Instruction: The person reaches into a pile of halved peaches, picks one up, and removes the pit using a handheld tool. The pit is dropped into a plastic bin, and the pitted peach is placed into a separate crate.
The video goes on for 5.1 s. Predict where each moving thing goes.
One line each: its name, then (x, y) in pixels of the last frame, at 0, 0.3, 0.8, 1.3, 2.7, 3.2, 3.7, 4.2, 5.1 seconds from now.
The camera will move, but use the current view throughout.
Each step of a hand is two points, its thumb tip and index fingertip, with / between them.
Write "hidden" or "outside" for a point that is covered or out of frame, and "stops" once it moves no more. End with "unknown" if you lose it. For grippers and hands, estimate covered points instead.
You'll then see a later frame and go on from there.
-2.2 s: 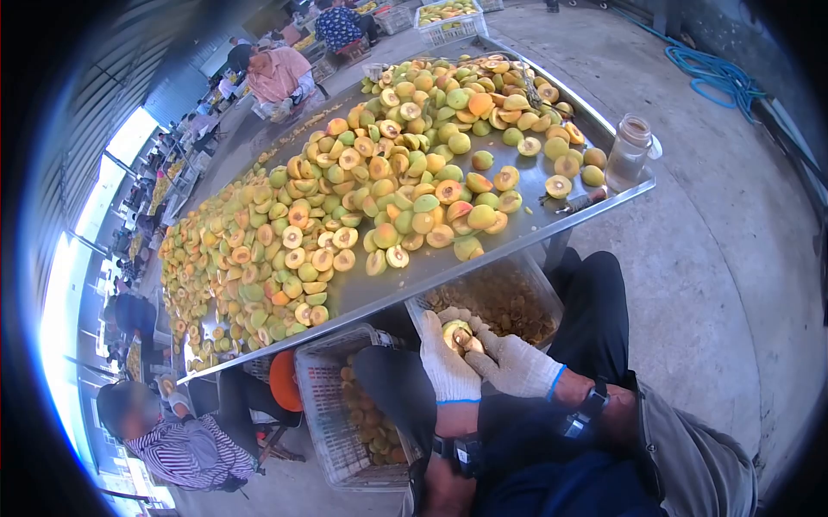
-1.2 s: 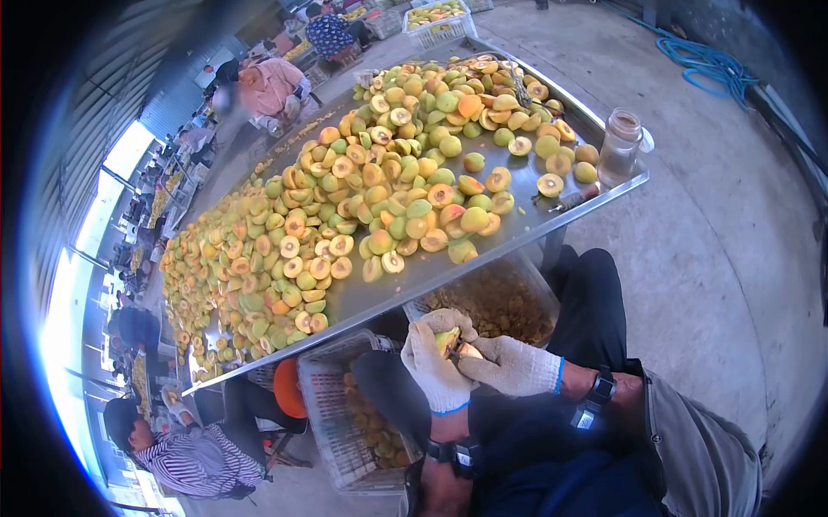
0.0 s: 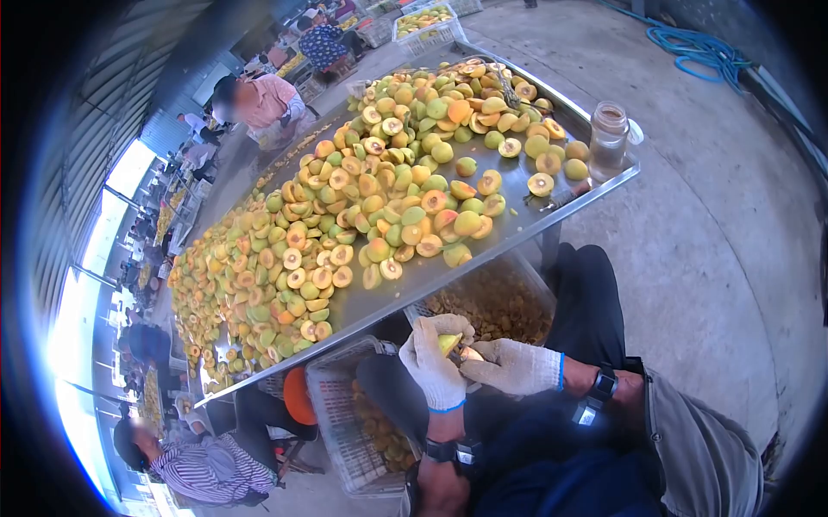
yellow-green peach half: (449, 344) (446, 345) (453, 337) (454, 335) (446, 339) (447, 333) (454, 324) (463, 322) (463, 320)
pitting tool with light wooden handle: (470, 354) (465, 354) (473, 348) (475, 346) (462, 350) (466, 346) (471, 336) (477, 333) (480, 329)
left hand: (418, 319)/(457, 326) (406, 335)/(452, 331) (418, 313)/(463, 319) (432, 301)/(471, 328) (419, 327)/(452, 325) (417, 312)/(455, 319) (420, 304)/(461, 308) (434, 297)/(466, 306) (432, 304)/(459, 301)
right hand: (465, 365)/(474, 381) (461, 368)/(460, 367) (467, 360)/(475, 373) (466, 358)/(487, 385) (456, 353)/(479, 385) (458, 353)/(480, 384) (466, 339)/(487, 372) (473, 336)/(493, 370) (476, 335)/(476, 348)

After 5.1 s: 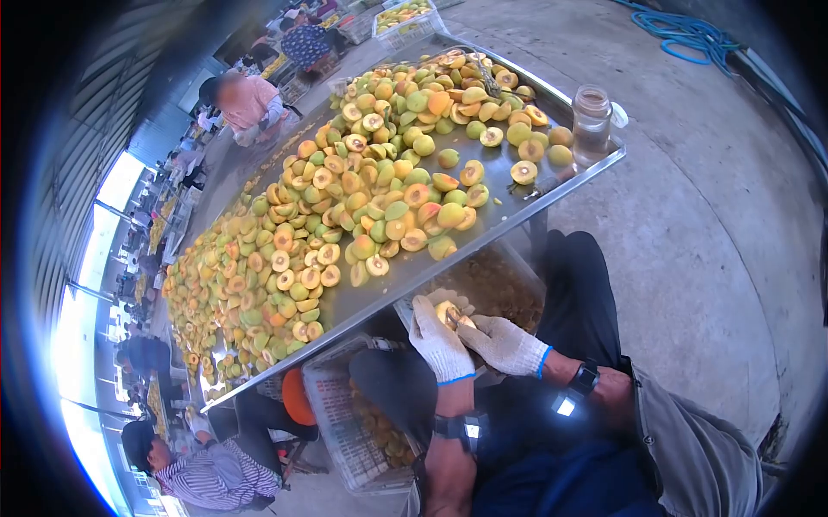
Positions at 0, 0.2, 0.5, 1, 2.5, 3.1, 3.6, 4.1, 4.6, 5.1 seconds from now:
yellow-green peach half: (448, 314) (439, 317) (429, 316) (435, 320) (429, 332) (430, 338) (434, 331) (454, 321) (466, 324) (450, 308)
pitting tool with light wooden handle: (466, 322) (473, 312) (488, 292) (473, 315) (445, 336) (444, 341) (447, 335) (467, 216) (472, 226) (472, 226)
left hand: (416, 299)/(443, 294) (405, 308)/(429, 295) (410, 320)/(420, 294) (392, 320)/(425, 298) (400, 323)/(433, 314) (415, 325)/(435, 320) (409, 319)/(436, 317) (423, 315)/(449, 303) (436, 321)/(467, 311) (434, 319)/(445, 292)
right hand: (461, 328)/(464, 342) (463, 317)/(464, 324) (483, 302)/(480, 317) (469, 328)/(472, 325) (442, 344)/(458, 343) (438, 346)/(449, 340) (442, 343)/(455, 343) (466, 222)/(475, 212) (492, 199)/(493, 193) (553, 179)/(547, 175)

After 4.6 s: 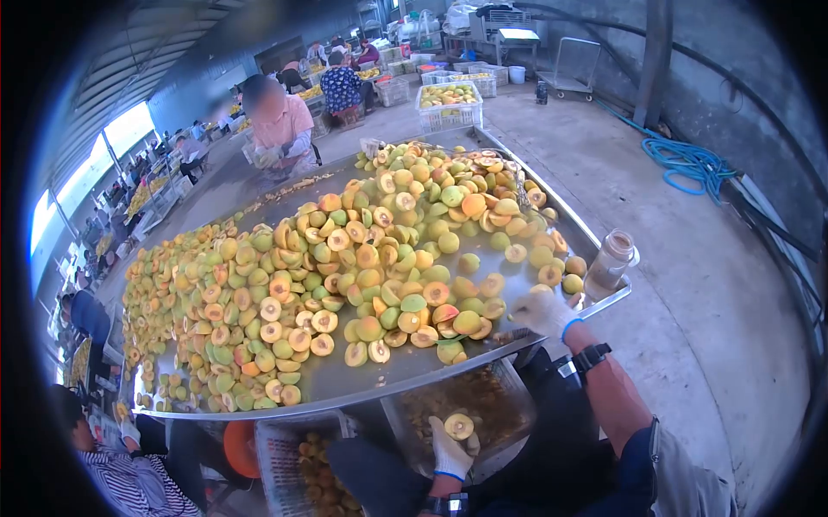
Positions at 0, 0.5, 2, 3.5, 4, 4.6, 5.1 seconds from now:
yellow-green peach half: (458, 425) (461, 413) (448, 427) (457, 433) (458, 437) (465, 443) (462, 448)
metal tool with dark handle: (571, 301) (559, 307) (552, 344) (474, 442) (473, 450) (476, 457) (472, 461)
left hand: (428, 418)/(461, 413) (444, 421)/(456, 397) (422, 418)/(441, 406) (430, 419)/(454, 415) (429, 423)/(461, 419) (443, 426)/(471, 428) (437, 430)/(471, 440)
right hand: (516, 317)/(515, 311) (564, 306)/(559, 301) (539, 351)/(540, 335) (469, 452)/(475, 437) (466, 460)/(472, 470) (468, 467)/(475, 479) (466, 470)/(488, 485)

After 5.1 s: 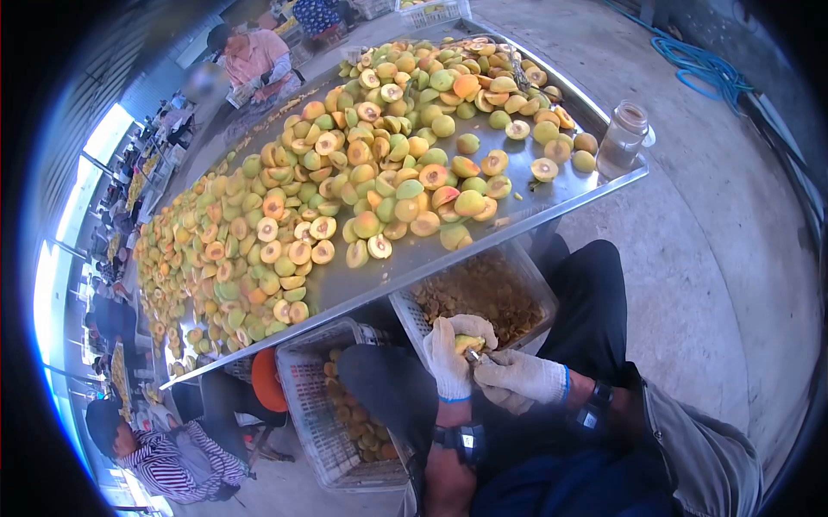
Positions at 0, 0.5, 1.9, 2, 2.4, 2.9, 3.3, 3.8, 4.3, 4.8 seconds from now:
pitting tool with light wooden handle: (501, 221) (501, 221) (501, 221) (501, 221) (501, 221) (501, 221) (508, 223) (523, 193) (503, 289) (472, 304)
metal tool with dark handle: (480, 359) (481, 359) (545, 228) (549, 210) (571, 176) (582, 184) stops
yellow peach half: (468, 203) (468, 203) (468, 203) (468, 203) (468, 203) (468, 203) (461, 194) (432, 205) (466, 286) (455, 300)
left hand: (437, 323)/(479, 334) (458, 317)/(487, 344) (310, 392)/(319, 391) (331, 402)/(339, 403) (306, 395)/(304, 397) (436, 248)/(435, 243) (488, 207)/(473, 191) (409, 196)/(425, 186) (447, 279)/(462, 259) (431, 291)/(451, 275)
right hand: (475, 370)/(500, 389) (479, 368)/(490, 385) (547, 233)/(538, 248) (550, 226)/(553, 220) (573, 173)/(565, 166) (522, 202)/(527, 201) (507, 222)/(523, 211) (532, 203)/(535, 189) (507, 305)/(515, 298) (472, 317)/(479, 299)

